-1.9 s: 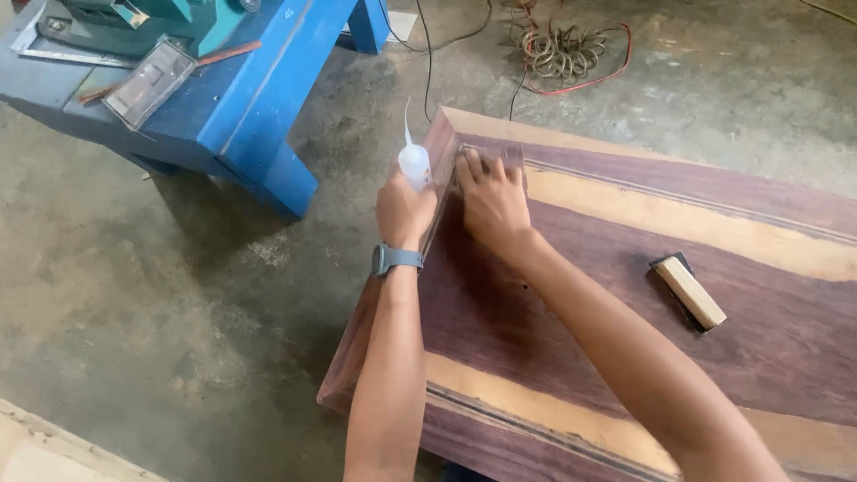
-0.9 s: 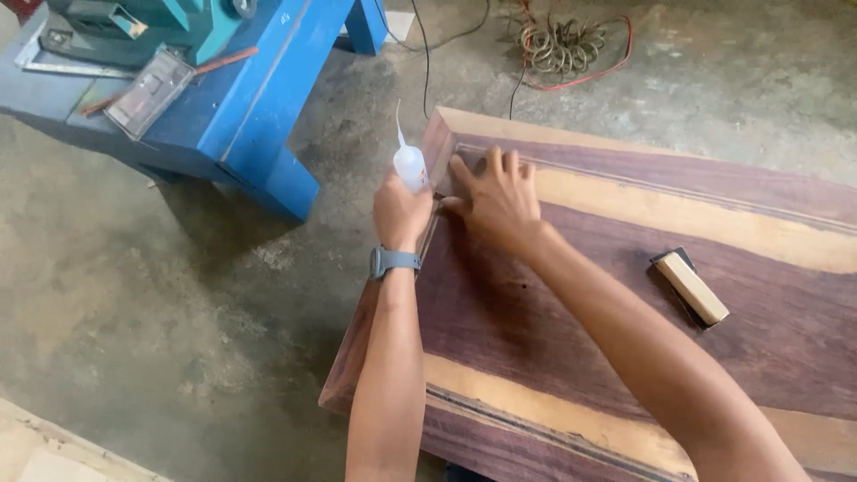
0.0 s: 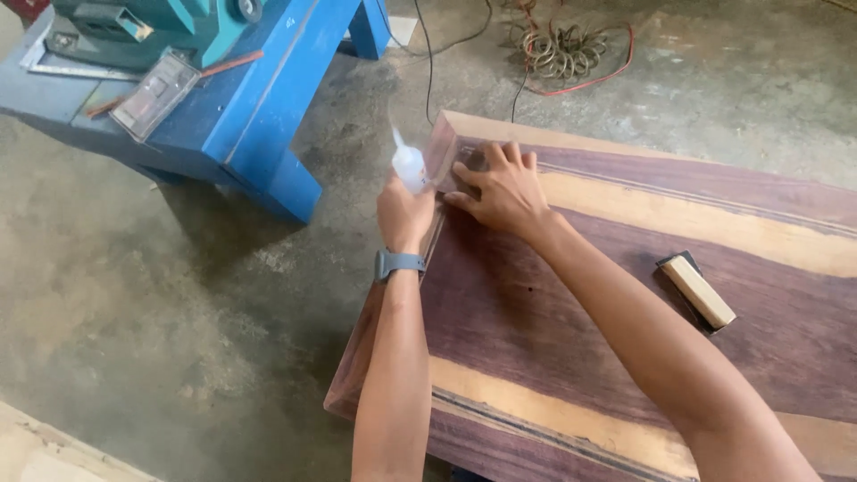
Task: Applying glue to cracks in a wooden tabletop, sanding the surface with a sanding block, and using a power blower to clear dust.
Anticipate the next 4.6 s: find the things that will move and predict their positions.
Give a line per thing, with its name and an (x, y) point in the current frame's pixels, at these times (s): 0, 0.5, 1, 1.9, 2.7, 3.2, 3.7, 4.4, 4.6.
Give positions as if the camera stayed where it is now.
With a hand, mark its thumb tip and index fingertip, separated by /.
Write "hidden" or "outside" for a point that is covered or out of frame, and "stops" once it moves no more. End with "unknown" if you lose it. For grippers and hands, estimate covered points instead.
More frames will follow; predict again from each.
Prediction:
folded brown sandpaper: (479, 165) (487, 178) (481, 171) (470, 159) (472, 149) (478, 166) (483, 180) (468, 138) (482, 164)
right hand: (450, 204)/(457, 173) (470, 212)/(496, 143) (498, 156)/(498, 143) (472, 187)/(449, 167) (480, 178)/(453, 152) (471, 197)/(452, 164) (476, 205)/(451, 178) (468, 167)/(446, 144) (489, 182)/(462, 167)

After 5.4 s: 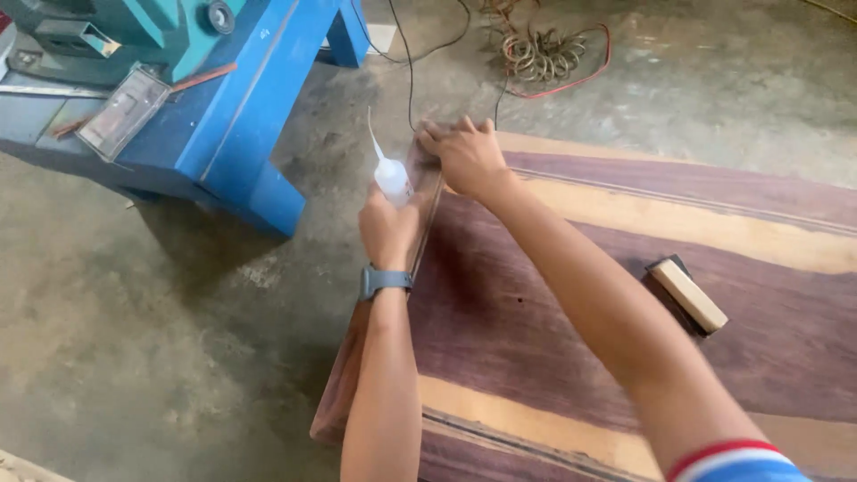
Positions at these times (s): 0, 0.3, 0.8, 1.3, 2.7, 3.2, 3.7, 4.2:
folded brown sandpaper: (439, 142) (536, 196) (523, 194) (514, 184) (497, 197) (507, 190) (497, 150) (501, 148)
right hand: (446, 162)/(426, 139) (551, 224)/(508, 192) (533, 215)/(496, 194) (521, 203)/(490, 177) (511, 215)/(471, 194) (525, 206)/(487, 184) (518, 171)/(485, 154) (518, 162)/(485, 149)

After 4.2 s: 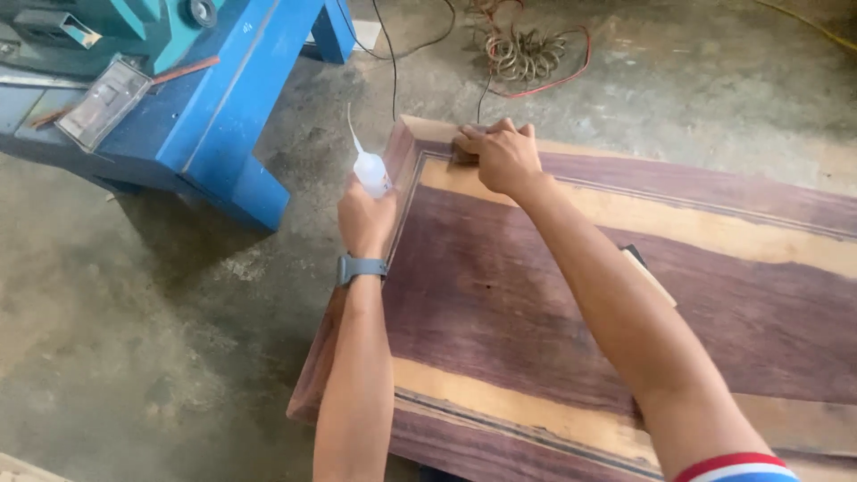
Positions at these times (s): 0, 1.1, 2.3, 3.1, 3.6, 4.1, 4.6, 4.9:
folded brown sandpaper: (475, 145) (510, 166) (484, 153) (476, 142) (471, 142) (678, 289) (793, 266) (787, 267)
right hand: (491, 159)/(460, 145) (502, 168)/(492, 158) (483, 176)/(469, 152) (478, 163)/(465, 144) (466, 161)/(457, 141) (692, 322)/(650, 269) (770, 280)/(769, 245) (753, 288)/(764, 248)

